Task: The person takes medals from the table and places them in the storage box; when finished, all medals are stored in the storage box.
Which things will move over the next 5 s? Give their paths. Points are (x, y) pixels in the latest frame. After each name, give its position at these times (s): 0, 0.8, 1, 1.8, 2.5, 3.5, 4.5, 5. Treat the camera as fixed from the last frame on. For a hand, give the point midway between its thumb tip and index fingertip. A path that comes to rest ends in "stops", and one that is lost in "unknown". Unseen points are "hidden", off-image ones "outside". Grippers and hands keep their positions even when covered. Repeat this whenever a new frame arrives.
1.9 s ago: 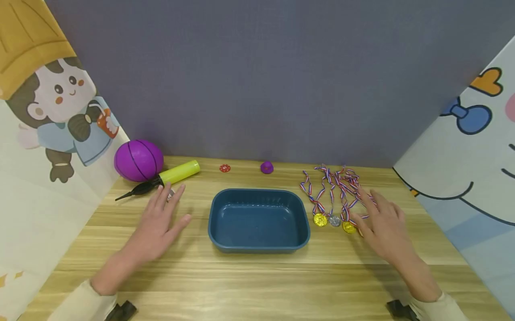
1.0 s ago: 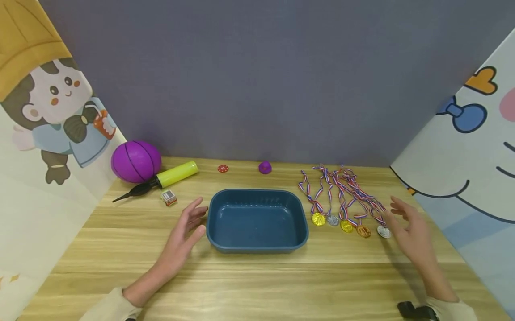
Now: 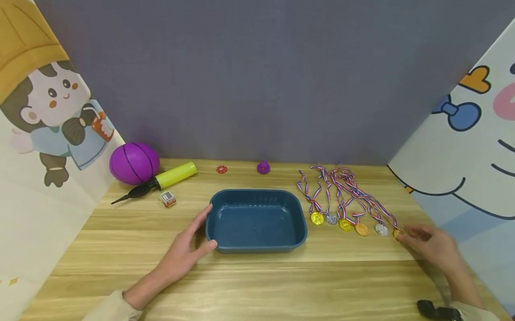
bronze medal with striped ribbon: (398, 235) (398, 233) (399, 229) (409, 208) (396, 186) (398, 159) (363, 147) (353, 138)
right hand: (408, 232) (404, 234) (405, 232) (415, 209) (400, 186) (406, 157) (368, 146) (359, 136)

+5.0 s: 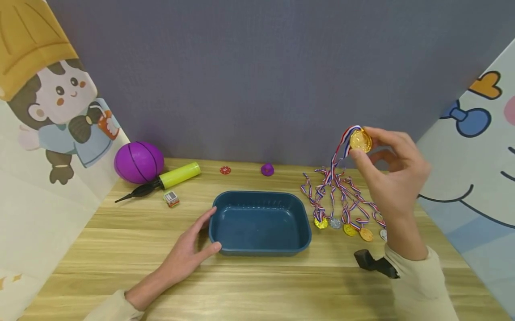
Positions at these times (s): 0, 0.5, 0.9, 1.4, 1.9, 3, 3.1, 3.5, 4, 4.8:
bronze medal with striped ribbon: (360, 142) (337, 141) (297, 170) (268, 192) (247, 211) (231, 236) stops
right hand: (367, 139) (341, 138) (299, 171) (267, 194) (246, 215) (230, 240) (229, 238) (231, 237) (243, 231) (283, 215)

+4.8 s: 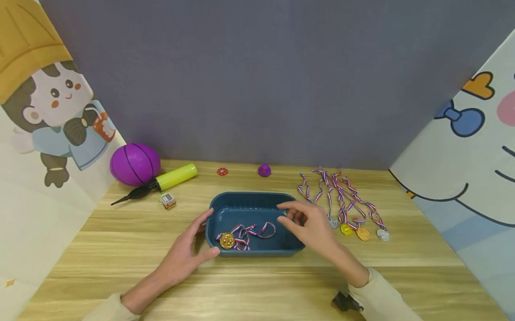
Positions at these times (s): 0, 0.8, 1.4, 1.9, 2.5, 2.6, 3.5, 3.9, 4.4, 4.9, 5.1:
silver medal with striped ribbon: (383, 235) (383, 235) (383, 235) (383, 235) (383, 236) (383, 235) (385, 233) (384, 233) (383, 232) (387, 226) (389, 224)
right hand: (280, 215) (329, 223) (360, 222) (383, 223) (391, 233) (391, 234) (392, 235) (391, 235) (390, 236) (395, 231) (395, 229)

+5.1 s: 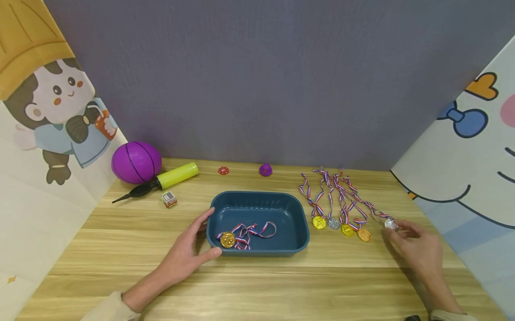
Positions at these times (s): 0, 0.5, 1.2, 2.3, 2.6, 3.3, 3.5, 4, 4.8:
silver medal with striped ribbon: (391, 225) (400, 216) (412, 207) (407, 179) (404, 173) (401, 169) (395, 165) (363, 161) (294, 194)
right hand: (397, 230) (407, 219) (419, 208) (418, 182) (414, 176) (412, 171) (405, 167) (371, 163) (298, 197)

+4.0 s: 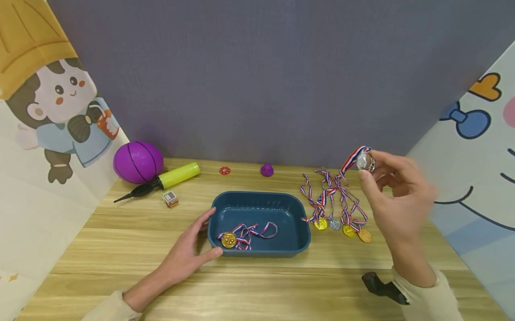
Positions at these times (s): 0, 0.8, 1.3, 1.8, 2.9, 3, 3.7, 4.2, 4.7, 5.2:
silver medal with striped ribbon: (365, 162) (296, 195) (272, 211) (255, 223) (248, 239) stops
right hand: (373, 164) (299, 198) (273, 215) (255, 227) (252, 235) (253, 234) (287, 221) (320, 223) (348, 222) (367, 226)

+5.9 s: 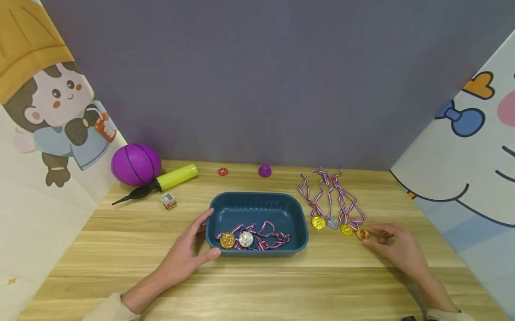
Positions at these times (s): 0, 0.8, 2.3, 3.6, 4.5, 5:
bronze medal with striped ribbon: (363, 235) (363, 235) (382, 217) (395, 184) (401, 168) (385, 157)
right hand: (370, 238) (367, 239) (387, 220) (401, 187) (408, 170) (395, 159)

